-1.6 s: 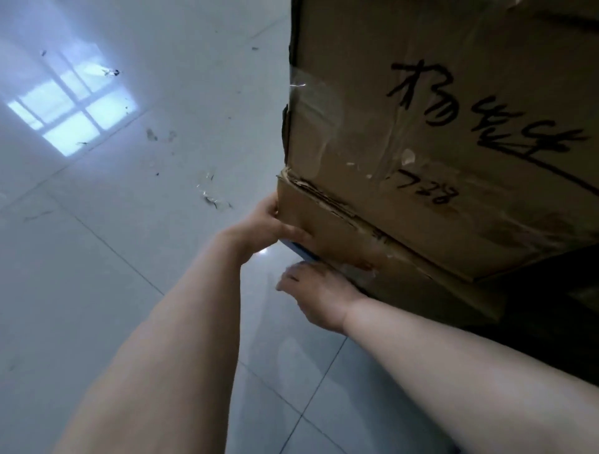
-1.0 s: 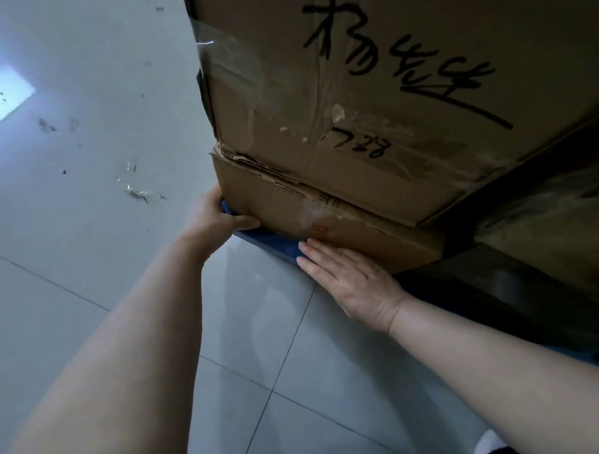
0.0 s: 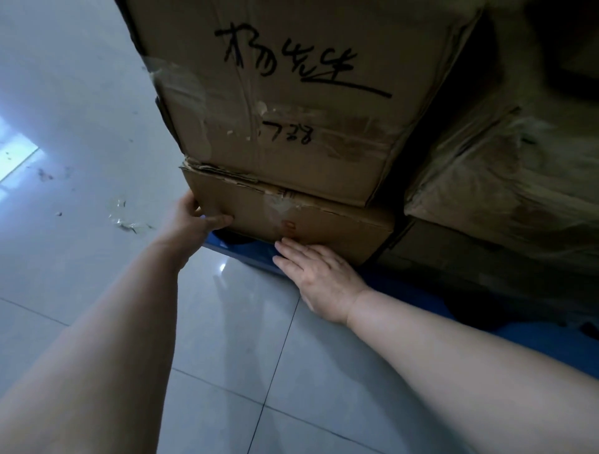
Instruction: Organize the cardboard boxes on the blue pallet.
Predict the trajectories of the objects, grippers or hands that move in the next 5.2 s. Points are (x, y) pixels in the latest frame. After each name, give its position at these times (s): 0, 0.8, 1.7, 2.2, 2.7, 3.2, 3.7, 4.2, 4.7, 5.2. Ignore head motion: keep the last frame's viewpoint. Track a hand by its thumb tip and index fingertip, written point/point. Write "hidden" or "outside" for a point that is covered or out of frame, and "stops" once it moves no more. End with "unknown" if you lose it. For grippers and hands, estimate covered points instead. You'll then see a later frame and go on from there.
flat brown cardboard box: (285, 217) (273, 207) (273, 207) (273, 207) (273, 207) (273, 207) hidden hidden hidden hidden
worn cardboard box with black handwriting: (295, 94) (261, 116) (270, 107) (239, 174) (255, 167) stops
left hand: (233, 220)/(227, 192) (230, 116)/(198, 81) outside outside unknown
right hand: (302, 271)/(270, 244) (255, 43)/(191, 6) (333, 49)/outside (346, 37)/outside unknown

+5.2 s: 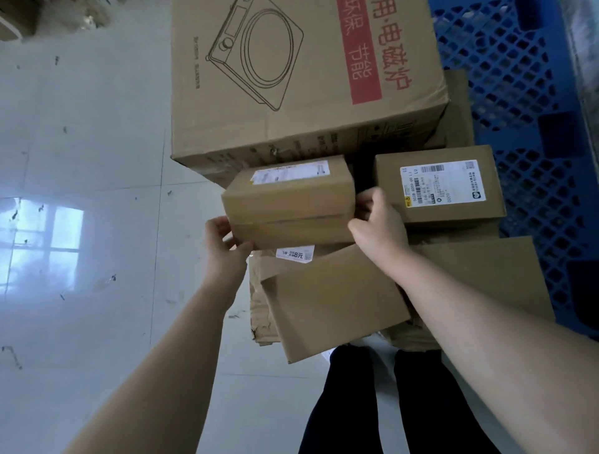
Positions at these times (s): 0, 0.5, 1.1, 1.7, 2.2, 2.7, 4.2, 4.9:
small brown box with white label: (333, 301) (333, 301) (336, 307) (292, 294) (288, 328) (291, 296) (283, 269) (283, 269)
small brown box with white label: (290, 201) (289, 200) (282, 188) stops
small brown box with white label: (482, 281) (482, 281) (482, 281) (482, 281) (482, 281) (482, 281) (486, 301) (453, 297)
left hand: (245, 246)/(236, 224) (264, 228)/(250, 224) (274, 276)/(271, 288) (249, 250)/(248, 273) (234, 323)/(242, 291) (244, 311)/(245, 283) (435, 233)/(393, 267) (414, 294)/(398, 282)
right hand: (354, 219)/(355, 197) (322, 212)/(345, 206) (373, 252)/(385, 241) (339, 239)/(343, 256) (342, 263)/(332, 285) (337, 292)/(340, 270) (580, 246)/(557, 283) (505, 287)/(497, 275)

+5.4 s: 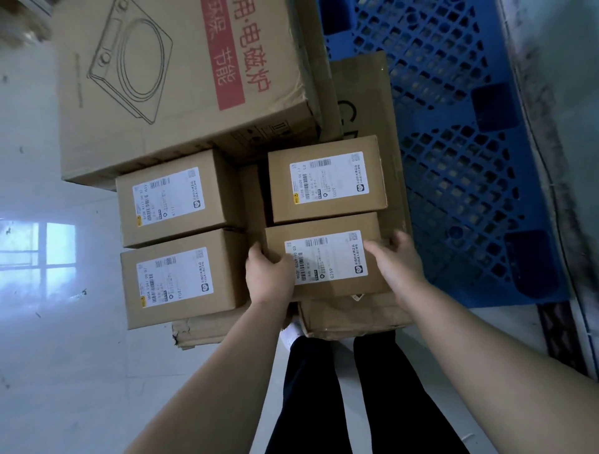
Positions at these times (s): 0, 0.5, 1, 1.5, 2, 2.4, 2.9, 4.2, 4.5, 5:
small brown box with white label: (326, 257) (326, 257) (322, 256) (318, 251) (316, 253) (316, 253) (320, 251) (403, 240) (381, 193) (370, 176)
small brown box with white label: (328, 180) (309, 175) (307, 174) (307, 174) (307, 174) (307, 174) (304, 173) (328, 208) (304, 212) (296, 190)
left hand: (283, 253)/(264, 239) (284, 213)/(257, 199) (293, 256)/(253, 229) (285, 250)/(255, 216) (241, 246)/(258, 230) (158, 255)/(179, 235) (252, 212)/(259, 191) (323, 198)/(287, 191) (302, 221)/(271, 221) (299, 219)/(255, 208)
right hand: (364, 239)/(384, 226) (339, 211)/(369, 175) (345, 248)/(368, 234) (344, 238)/(374, 215) (301, 231)/(289, 219) (286, 249)/(270, 245) (346, 259)/(372, 253) (422, 247)/(438, 248) (399, 197)/(414, 175) (382, 187)/(417, 153)

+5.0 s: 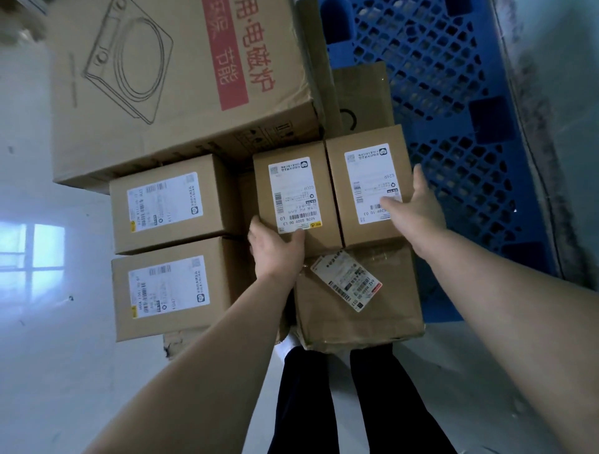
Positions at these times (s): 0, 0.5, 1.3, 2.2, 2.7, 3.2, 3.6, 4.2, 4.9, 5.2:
small brown box with white label: (172, 288) (172, 288) (305, 341) (391, 299) (410, 303) stops
small brown box with white label: (168, 203) (168, 203) (168, 203) (168, 203) (167, 206) (178, 253) (211, 317) (299, 400) (315, 334) (311, 332)
small brown box with white label: (373, 185) (381, 183) (381, 183) (381, 183) (381, 183) (381, 183) (381, 183) (381, 183) (381, 183) (390, 173)
small brown box with white label: (297, 198) (302, 200) (302, 200) (302, 200) (302, 200) (302, 200) (302, 200) (302, 200) (302, 200) (313, 200)
left hand: (300, 228)/(254, 216) (133, 243)/(101, 217) (255, 326)/(235, 344) (355, 321)/(318, 327) (105, 220)/(93, 212) (123, 218)/(119, 237) (196, 340)/(188, 326) (286, 441)/(282, 420) (295, 316)/(266, 310) (299, 230)/(266, 216)
right hand: (385, 197)/(421, 164) (244, 236)/(246, 228) (337, 310)/(362, 302) (395, 300)/(417, 266) (204, 238)/(233, 212) (195, 247)/(242, 245) (225, 317)/(253, 311) (318, 383)/(341, 366) (372, 272)/(372, 262) (420, 202)/(453, 175)

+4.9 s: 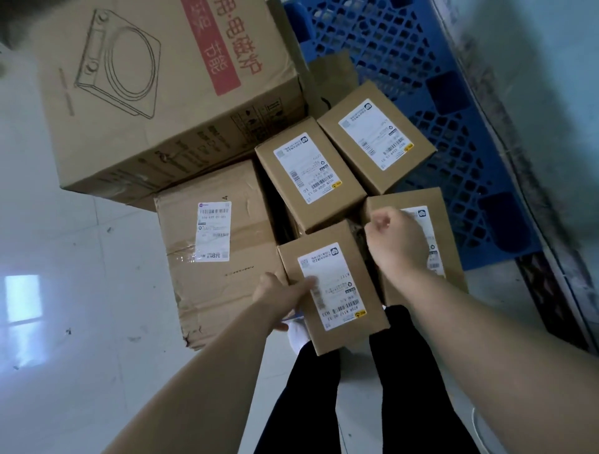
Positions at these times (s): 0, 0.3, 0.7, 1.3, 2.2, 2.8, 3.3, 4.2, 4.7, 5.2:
small brown box with white label: (419, 243) (419, 243) (419, 243) (407, 252) (399, 244) (403, 243) (403, 243) (403, 243) (398, 238) (397, 236)
small brown box with white label: (333, 286) (330, 285) (330, 285) (328, 286) (328, 271) (325, 264) stops
small brown box with white label: (376, 137) (374, 135) (364, 145) (359, 155) stops
small brown box with white label: (310, 173) (309, 172) (297, 170) (289, 168) stops
left hand: (313, 273)/(283, 279) (302, 197)/(268, 192) (297, 179)/(275, 182) (322, 280)/(301, 296) (282, 244)/(250, 258) (184, 292)/(156, 287) (198, 298)/(181, 292) (384, 333)/(399, 273) (384, 313)/(388, 263) (377, 309)/(394, 260)
right hand: (375, 217)/(373, 211) (403, 155)/(427, 128) (384, 160)/(402, 162) (405, 233)/(432, 236) (363, 213)/(394, 184) (229, 336)/(241, 347) (255, 330)/(269, 326) (458, 279)/(423, 283) (440, 261)/(408, 261) (433, 269)/(415, 263)

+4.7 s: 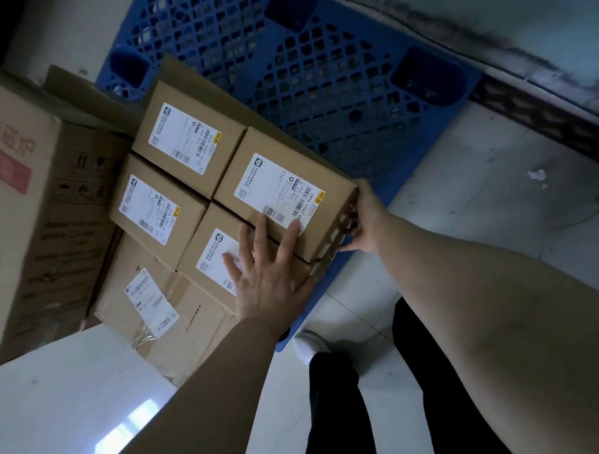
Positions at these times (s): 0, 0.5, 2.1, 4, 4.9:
large induction cooker carton: (42, 215) (42, 215) (42, 215) (42, 215) (57, 231)
left hand: (319, 272)/(292, 222) (314, 272)/(292, 217) (165, 384)/(183, 364) outside outside/(13, 245)
right hand: (349, 179)/(331, 199) (353, 189)/(336, 196) (303, 390)/(290, 369) outside (80, 316)/(109, 303)

